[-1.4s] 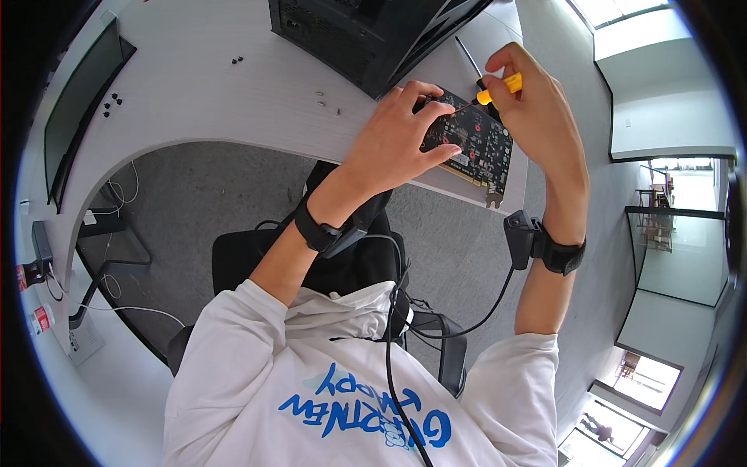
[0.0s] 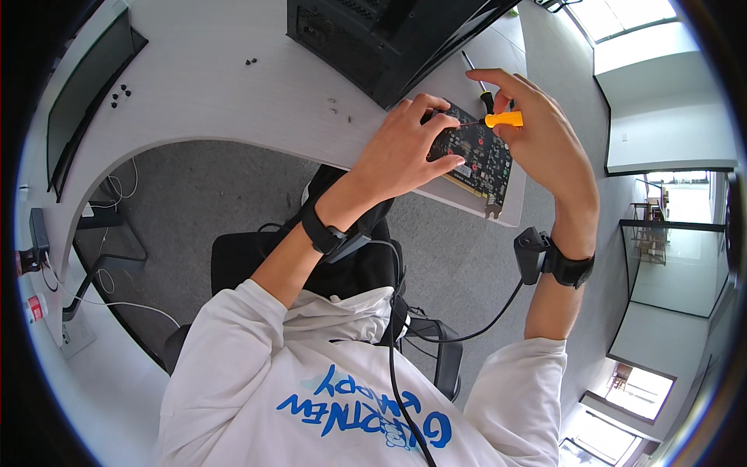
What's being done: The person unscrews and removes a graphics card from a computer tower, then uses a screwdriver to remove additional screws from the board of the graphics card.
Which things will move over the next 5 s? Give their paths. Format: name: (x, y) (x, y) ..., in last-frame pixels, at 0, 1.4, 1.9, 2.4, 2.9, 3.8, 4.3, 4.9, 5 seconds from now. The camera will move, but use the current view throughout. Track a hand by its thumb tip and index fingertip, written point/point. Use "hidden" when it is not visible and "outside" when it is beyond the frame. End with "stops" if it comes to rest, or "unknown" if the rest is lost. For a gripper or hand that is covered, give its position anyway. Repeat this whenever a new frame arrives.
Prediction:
small yellow screwdriver: (500, 120) (502, 115) (496, 115) (503, 120) (510, 125) (515, 166) (532, 192) (540, 197) (540, 197)
small silver screw: hidden hidden hidden hidden hidden (454, 137) (442, 114) (311, 91) (314, 91)
right hand: (491, 119)/(479, 84) (495, 100)/(503, 82) (498, 106)/(499, 89) (504, 114)/(512, 89) (509, 115)/(507, 96) (520, 159)/(517, 142) (540, 187)/(536, 179) (543, 199)/(544, 193) (538, 200)/(541, 193)

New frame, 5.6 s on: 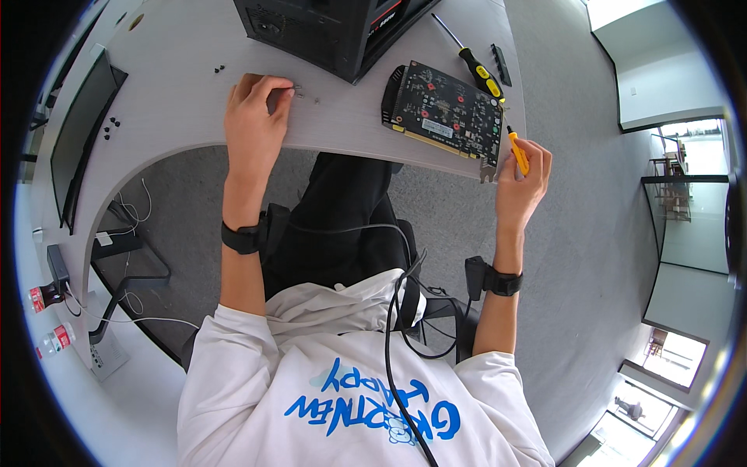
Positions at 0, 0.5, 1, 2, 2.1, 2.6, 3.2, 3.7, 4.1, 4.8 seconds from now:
small yellow screwdriver: (516, 147) (509, 142) (505, 140) (509, 129) (510, 128) (507, 126) (525, 125) (516, 132) (521, 103) (516, 73)
graphics card circuit board: (451, 112) (451, 112) (451, 112) (450, 113) (451, 112) (447, 110) (481, 85) (476, 93) (477, 107) (502, 103)
graphics card heatsink with black shroud: (392, 96) (392, 96) (392, 96) (397, 81) (397, 81) (441, 125) stops
left hand: (286, 89)/(285, 85) (287, 90)/(289, 85) (299, 89)/(302, 65) (417, 142)/(412, 102) (419, 138)/(413, 99) (409, 118)/(400, 92) (444, 111)/(460, 64) (453, 120)/(468, 84) (451, 129)/(469, 98) (410, 117)/(395, 65)
right hand: (516, 154)/(518, 141) (504, 154)/(505, 136) (501, 153)/(502, 131) (505, 150)/(498, 125) (504, 149)/(498, 124) (503, 147)/(495, 122) (528, 134)/(522, 105) (516, 132)/(514, 108) (487, 132)/(515, 83) (476, 158)/(504, 59)

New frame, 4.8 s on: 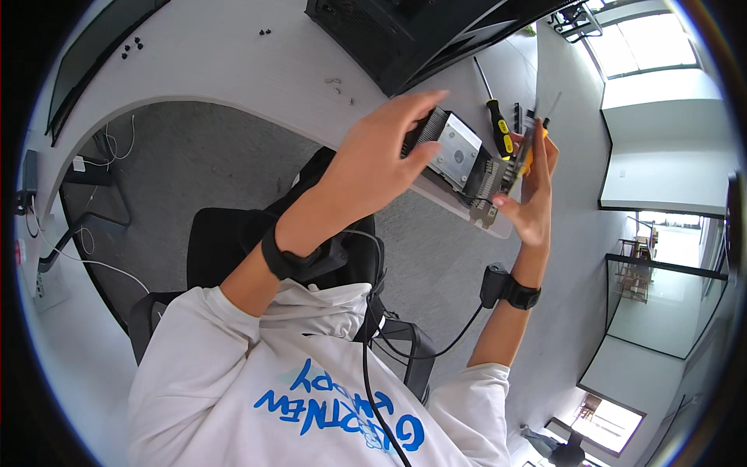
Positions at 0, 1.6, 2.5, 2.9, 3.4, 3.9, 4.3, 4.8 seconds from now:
small yellow screwdriver: (538, 138) (488, 134) (486, 140) stops
graphics card circuit board: (518, 161) (463, 153) (454, 160) (446, 162) (444, 169) (441, 171) stops
graphics card heatsink with black shroud: (453, 149) (422, 132) (420, 133) (417, 130) stops
left hand: (437, 148)/(441, 95) (404, 163)/(412, 139) (399, 165)/(408, 143) (395, 166)/(409, 141) (386, 171)/(408, 144) (382, 172)/(407, 145) stops
right hand: (480, 202)/(530, 121) (443, 192)/(477, 115) (441, 200)/(475, 121) (438, 205)/(470, 121) (438, 217)/(471, 121) (434, 219)/(468, 123) stops

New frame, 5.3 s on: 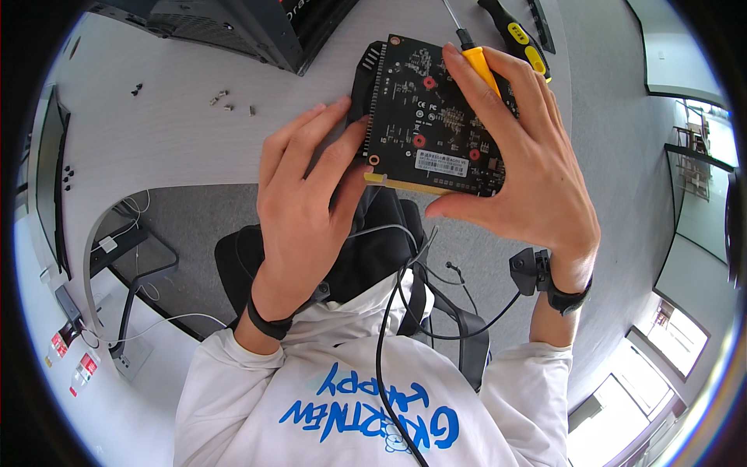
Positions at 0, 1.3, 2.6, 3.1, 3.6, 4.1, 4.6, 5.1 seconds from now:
small yellow screwdriver: (480, 68) (530, 84) (580, 120) (589, 114) (588, 110) (587, 111) (588, 110) (593, 116)
graphics card circuit board: (441, 121) (453, 130) (453, 129) (469, 125) stops
small silver screw: (252, 110) (252, 110) (252, 110) (260, 105) (267, 102) (339, 117) (423, 133) (425, 132)
left hand: (347, 166)/(360, 124) (338, 178)/(352, 133) (329, 179)/(335, 131) (241, 136)/(230, 109) (261, 106)/(256, 97) (319, 123)/(323, 111) (392, 130)/(404, 119) (389, 121)/(412, 116)
right hand: (444, 205)/(443, 57) (511, 285)/(521, 53) (550, 131)/(571, 90) (565, 111)/(578, 82) (568, 109)/(578, 79) (572, 115)/(581, 81) (578, 120)/(584, 82) (572, 122)/(592, 80)

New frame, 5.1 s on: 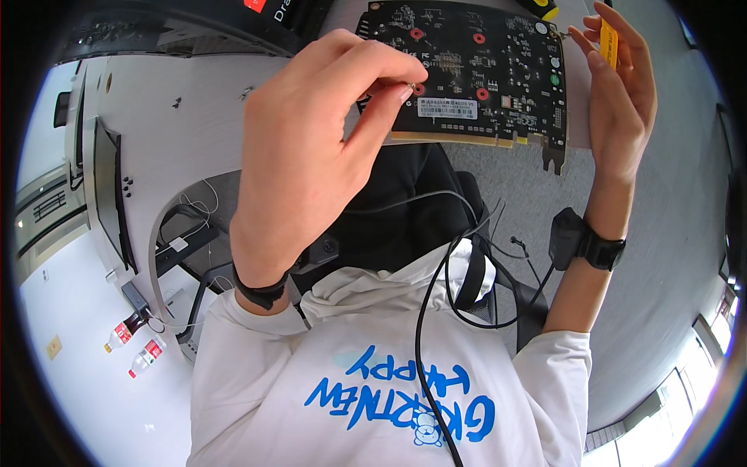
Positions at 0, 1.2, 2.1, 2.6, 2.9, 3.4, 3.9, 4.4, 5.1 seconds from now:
small yellow screwdriver: (609, 42) (608, 47) (618, 42) (614, 84) (543, 44) (523, 30) (520, 33) (527, 34) (505, 33)
left hand: (384, 84)/(401, 74) (390, 81)/(401, 74) (373, 94)/(369, 53) (408, 150)/(378, 44) (414, 132)/(395, 47) (417, 123)/(403, 51) unknown
right hand: (587, 52)/(596, 4) (587, 49)/(593, 2) (600, 47)/(598, 3) (618, 47)/(609, 38) (482, 16)/(520, 24) (473, 3)/(509, 14) outside/(512, 13) outside/(523, 9) (467, 19)/(487, 5)

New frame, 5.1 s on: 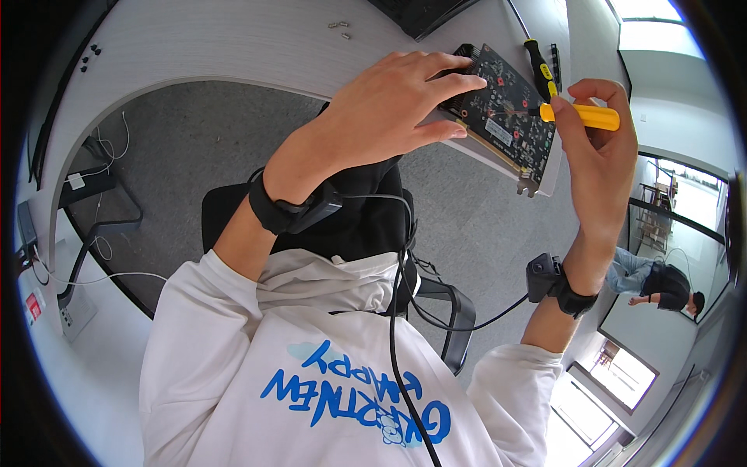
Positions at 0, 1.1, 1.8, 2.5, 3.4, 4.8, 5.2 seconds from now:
small yellow screwdriver: (565, 114) (363, 243) (414, 238) (428, 234) (581, 189) (568, 110) (561, 107)
small silver screw: hidden (401, 156) (488, 110) (492, 102) (494, 109) stops
left hand: (452, 129)/(482, 83) (376, 157)/(395, 147) (475, 108)/(487, 99) (478, 97)/(490, 94) (476, 107)/(498, 60) (465, 131)/(492, 108) (466, 128)/(491, 105)
right hand: (555, 98)/(562, 96) (372, 252)/(367, 223) (407, 247)/(410, 235) (418, 239)/(422, 226) (586, 206)/(595, 192) (589, 91)/(582, 96) (568, 85)/(571, 89)

